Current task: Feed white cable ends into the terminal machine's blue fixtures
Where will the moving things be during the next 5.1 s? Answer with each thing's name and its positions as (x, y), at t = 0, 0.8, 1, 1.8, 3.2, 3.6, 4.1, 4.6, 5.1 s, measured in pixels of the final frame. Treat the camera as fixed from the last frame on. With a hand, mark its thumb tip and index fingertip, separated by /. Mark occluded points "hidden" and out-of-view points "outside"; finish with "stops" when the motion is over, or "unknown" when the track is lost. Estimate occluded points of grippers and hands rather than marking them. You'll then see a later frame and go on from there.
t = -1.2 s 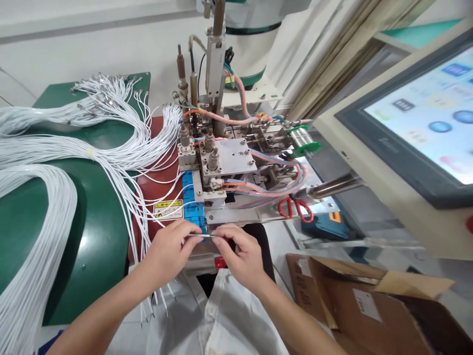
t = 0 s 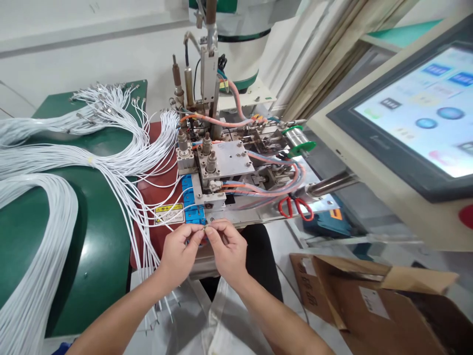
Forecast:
white cable: (200, 230) (199, 231) (200, 238) (198, 225) (195, 226) (187, 208) stops
white cable: hidden hidden hidden hidden hidden hidden (196, 244) (200, 230) (199, 226)
left hand: (202, 231)/(206, 234) (200, 234)/(206, 234) (200, 240)/(206, 249) (201, 234)/(204, 222) (185, 228)/(193, 229) (182, 250)/(188, 246) (192, 245)/(196, 248) (200, 233)/(208, 232) (198, 230)/(203, 229)
right hand: (209, 227)/(207, 234) (210, 230)/(207, 234) (208, 236)/(207, 242) (208, 227)/(207, 233) (209, 216)/(213, 230) (235, 209)/(230, 221) (229, 226)/(221, 233) (212, 228)/(208, 234) (208, 227)/(204, 230)

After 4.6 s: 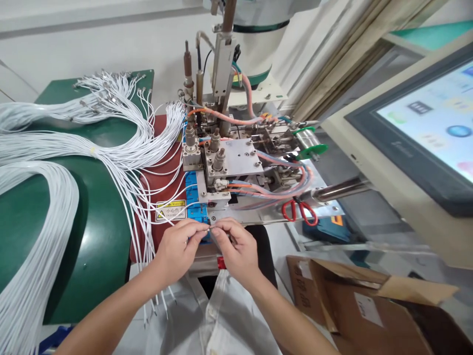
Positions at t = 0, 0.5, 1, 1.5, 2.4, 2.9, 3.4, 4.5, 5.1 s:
white cable: (203, 229) (201, 224) (201, 230) (200, 227) (199, 225) (198, 223) (199, 223) (190, 204) (190, 204)
left hand: (203, 231)/(211, 230) (200, 228)/(206, 227) (201, 233)/(208, 231) (199, 231)/(204, 230) (188, 224)/(194, 226) (186, 224)/(193, 226) (187, 227)/(194, 229) (207, 236)/(213, 224) (208, 231)/(213, 232)
right hand: (216, 228)/(212, 233) (212, 226)/(207, 229) (211, 229)/(212, 233) (210, 225)/(208, 235) (214, 222)/(213, 228) (214, 217)/(215, 227) (216, 211)/(219, 227) (224, 232)/(219, 232) (216, 227)/(212, 228)

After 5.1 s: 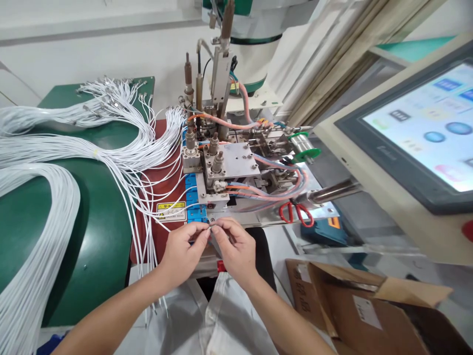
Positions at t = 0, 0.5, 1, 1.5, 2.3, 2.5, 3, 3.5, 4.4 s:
white cable: (205, 228) (204, 230) (204, 234) (202, 230) (203, 226) (202, 228) (201, 226) (200, 225) (194, 205)
left hand: (208, 231)/(212, 232) (205, 231)/(208, 235) (204, 235)/(207, 241) (202, 231)/(205, 235) (202, 229)/(204, 231) (203, 230)/(206, 232) (189, 225)/(195, 227) (189, 224)/(195, 227) (185, 235)/(190, 235)
right hand: (215, 227)/(211, 228) (212, 227)/(211, 231) (214, 229)/(213, 237) (210, 227)/(206, 231) (212, 226)/(210, 230) (212, 225)/(210, 231) (213, 223)/(212, 228) (213, 218)/(213, 227) (233, 212)/(230, 225)

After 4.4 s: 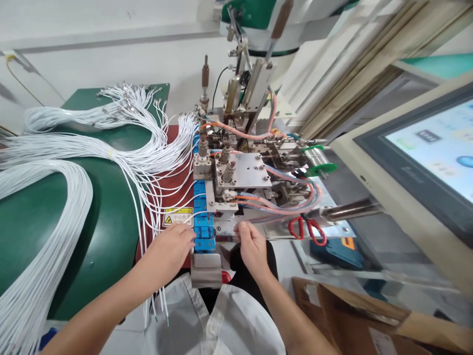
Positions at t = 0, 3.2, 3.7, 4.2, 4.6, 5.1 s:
bunch of white cables: (177, 148) (173, 146) (159, 143) (160, 150) (158, 146) (158, 146)
left hand: (191, 241)/(196, 241) (188, 127)/(184, 127) (146, 103)/(138, 104) (158, 122)/(138, 120) (169, 253)/(174, 251) (192, 267)/(193, 275)

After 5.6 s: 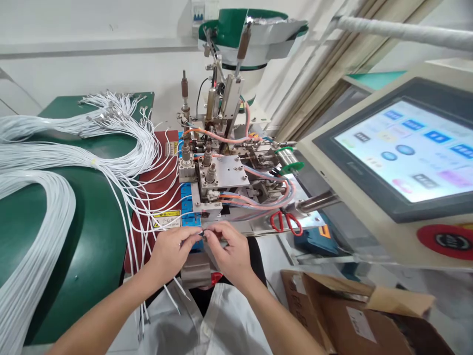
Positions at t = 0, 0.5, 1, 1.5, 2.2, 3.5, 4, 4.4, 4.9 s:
left hand: (198, 235)/(204, 230) (195, 231)/(200, 236) (193, 230)/(195, 243) (193, 230)/(196, 239) (193, 230)/(197, 233) (193, 234)/(198, 238) (192, 231)/(194, 237) (194, 234)/(199, 222) (190, 233)/(194, 223)
right hand: (209, 231)/(205, 235) (205, 229)/(202, 233) (202, 229)/(200, 234) (201, 228)/(199, 235) (207, 225)/(203, 227) (201, 230)/(198, 234) (199, 234)/(199, 244) (200, 227)/(200, 234) (209, 227)/(205, 231)

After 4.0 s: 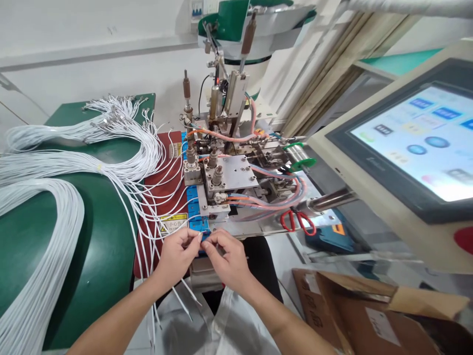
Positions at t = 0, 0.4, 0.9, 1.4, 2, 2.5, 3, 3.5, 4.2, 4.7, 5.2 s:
white cable: (200, 235) (202, 233) (201, 234) (202, 236) (201, 236) (191, 218) stops
white cable: hidden hidden hidden hidden hidden hidden (209, 248) (212, 240) (210, 242) (207, 236) (206, 246)
left hand: (201, 235)/(202, 242) (203, 239)/(207, 226) (199, 238)/(202, 227) (192, 236)/(197, 238) (192, 237)/(196, 241) (191, 245)/(194, 241) (203, 251)/(203, 254) (211, 241)/(215, 244) (209, 244)/(215, 246) (207, 239)/(208, 243) (204, 248)/(209, 251)
right hand: (208, 239)/(208, 249) (209, 232)/(209, 239) (217, 231)/(214, 234) (216, 235)/(215, 242) (214, 226)/(217, 241) (238, 223)/(233, 237) (234, 242)/(225, 243) (225, 237)/(218, 239) (219, 242)/(215, 246) (214, 238)/(210, 243) (214, 243)/(212, 249)

